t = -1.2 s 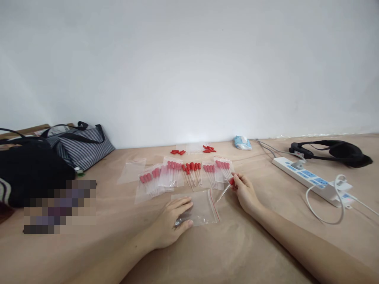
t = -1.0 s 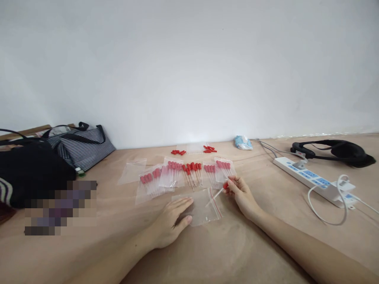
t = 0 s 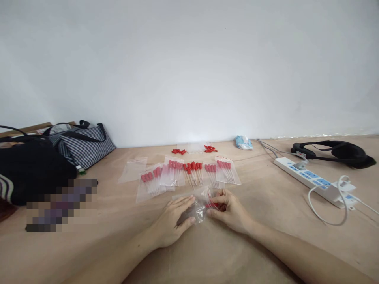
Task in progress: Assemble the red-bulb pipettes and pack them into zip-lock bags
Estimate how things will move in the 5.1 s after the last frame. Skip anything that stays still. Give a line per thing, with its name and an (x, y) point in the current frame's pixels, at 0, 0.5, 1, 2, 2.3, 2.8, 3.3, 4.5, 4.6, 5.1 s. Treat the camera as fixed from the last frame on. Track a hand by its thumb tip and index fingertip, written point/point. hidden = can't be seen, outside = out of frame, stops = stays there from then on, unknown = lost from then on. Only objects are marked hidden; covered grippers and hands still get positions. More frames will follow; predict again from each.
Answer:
red-bulb pipette: (207, 206) (206, 207) (207, 213) (203, 217) stops
red-bulb pipette: hidden hidden hidden hidden (202, 172) (202, 170) (232, 186) (201, 212) stops
left hand: (192, 219)/(197, 199) (193, 224)/(197, 207) (192, 221)/(198, 206) (192, 225)/(192, 215) (189, 219)/(195, 211) (190, 225)/(196, 209) stops
right hand: (208, 213)/(207, 211) (215, 200)/(217, 204) (218, 202)/(224, 205) (217, 210)/(209, 198) (211, 173)/(210, 175) (202, 161)/(202, 165) (241, 172)/(243, 175) (212, 179)/(216, 184) (205, 173)/(206, 174) (200, 157)/(201, 159)

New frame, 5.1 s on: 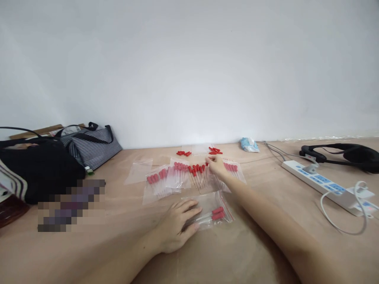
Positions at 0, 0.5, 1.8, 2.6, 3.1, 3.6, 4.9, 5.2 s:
red-bulb pipette: (207, 170) (233, 191) (206, 213) (206, 213) (206, 213) hidden hidden hidden
red-bulb pipette: hidden (206, 174) (206, 174) (222, 172) (216, 198) (205, 209) stops
red-bulb pipette: hidden hidden (202, 175) (202, 175) (202, 175) (202, 175) (233, 184) (216, 195)
left hand: (197, 227)/(204, 211) (196, 225)/(204, 208) (199, 227)/(203, 212) (196, 223)/(205, 212) (197, 228)/(204, 203) stops
right hand: (206, 158)/(207, 160) (242, 179)/(246, 182) (219, 185)/(219, 191) (228, 156)/(227, 160) (225, 184)/(227, 189) (215, 200)/(219, 204) (234, 177)/(240, 174) (225, 187)/(225, 186)

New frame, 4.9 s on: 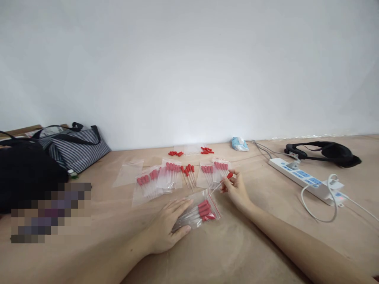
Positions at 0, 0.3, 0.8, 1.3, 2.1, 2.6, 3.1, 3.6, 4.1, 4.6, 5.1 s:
clear zip-lock bag: (196, 211) (196, 210) (197, 211) (196, 211) (219, 175) stops
clear zip-lock bag: (129, 173) (129, 173) (129, 173) (129, 173) (129, 173) (130, 170) (135, 160) (195, 220) (197, 216) (197, 211) (198, 212)
red-bulb pipette: (222, 183) (205, 194) (196, 205) (191, 206) hidden hidden hidden hidden hidden hidden hidden
red-bulb pipette: hidden hidden (194, 175) (194, 175) (194, 175) (195, 173) (196, 168) (223, 185) (216, 195) (201, 208) (198, 210)
left hand: (188, 227)/(195, 202) (187, 228)/(194, 201) (187, 228)/(196, 204) (188, 228)/(195, 207) (176, 204)/(180, 195) (133, 175)/(128, 177) (127, 166)/(129, 161) (182, 225)/(190, 210) (185, 231)/(190, 209) (188, 231)/(192, 208) (187, 229)/(189, 200)
right hand: (224, 176)/(230, 173) (215, 186)/(215, 185) (203, 195)/(203, 200) (210, 204)/(216, 205) (221, 158)/(221, 158) (194, 175)/(194, 172) (192, 170)/(192, 165) (221, 183)/(227, 169) (218, 190)/(222, 181) (211, 207)/(215, 203) (207, 214)/(203, 205)

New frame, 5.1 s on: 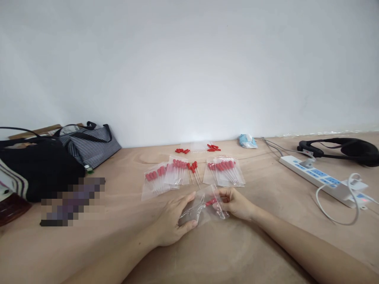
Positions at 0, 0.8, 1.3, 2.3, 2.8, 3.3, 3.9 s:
red-bulb pipette: (197, 171) (197, 171) (200, 164) (202, 205) stops
red-bulb pipette: hidden hidden hidden (196, 171) (196, 171) (199, 165) (232, 180)
left hand: (194, 222)/(196, 195) (190, 223)/(195, 209) (190, 224)/(195, 209) (190, 222)/(195, 199) (190, 223)/(196, 206) stops
right hand: (213, 209)/(210, 200) (200, 168)/(199, 165) (203, 163)/(203, 156) (212, 200)/(213, 201) (208, 171)/(208, 172) (200, 163)/(201, 154) (232, 176)/(238, 170)

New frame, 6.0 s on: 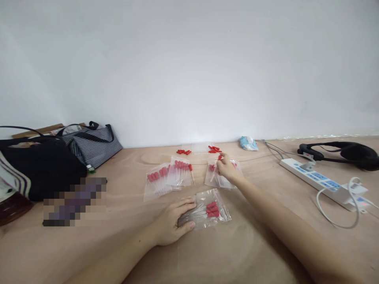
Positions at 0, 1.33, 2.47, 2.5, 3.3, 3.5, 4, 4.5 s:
red-bulb pipette: (217, 166) (204, 204) (202, 205) (202, 205) (202, 205) (202, 205) hidden hidden
red-bulb pipette: (192, 174) (192, 174) (208, 165) (213, 165) (228, 182) (216, 191) (201, 202) (201, 202)
right hand: (217, 162)/(216, 154) (214, 200)/(213, 199) (212, 165)/(213, 155) (212, 165)/(213, 155) (232, 179)/(238, 177) (222, 184)/(227, 184) (211, 193)/(213, 201) (215, 206)/(224, 207)

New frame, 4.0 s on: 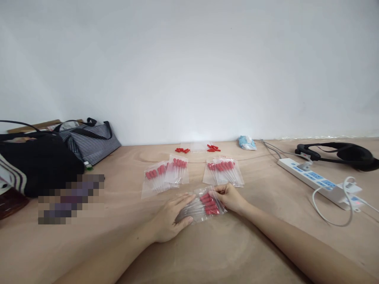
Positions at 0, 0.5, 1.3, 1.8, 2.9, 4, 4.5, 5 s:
clear zip-lock bag: (203, 204) (201, 204) (209, 176) (204, 176) (202, 175) stops
left hand: (191, 219)/(197, 196) (192, 222)/(197, 201) (187, 198)/(192, 191) (197, 193)/(200, 184) (198, 186)/(197, 190) (204, 188)/(209, 174) (194, 194)/(197, 189) (191, 187)/(194, 188)
right hand: (209, 191)/(211, 199) (213, 203)/(221, 204) (218, 180)/(222, 181) (214, 189)/(209, 181) (215, 184)/(209, 183) (224, 188)/(218, 181) (215, 184)/(211, 187) (213, 183)/(211, 183)

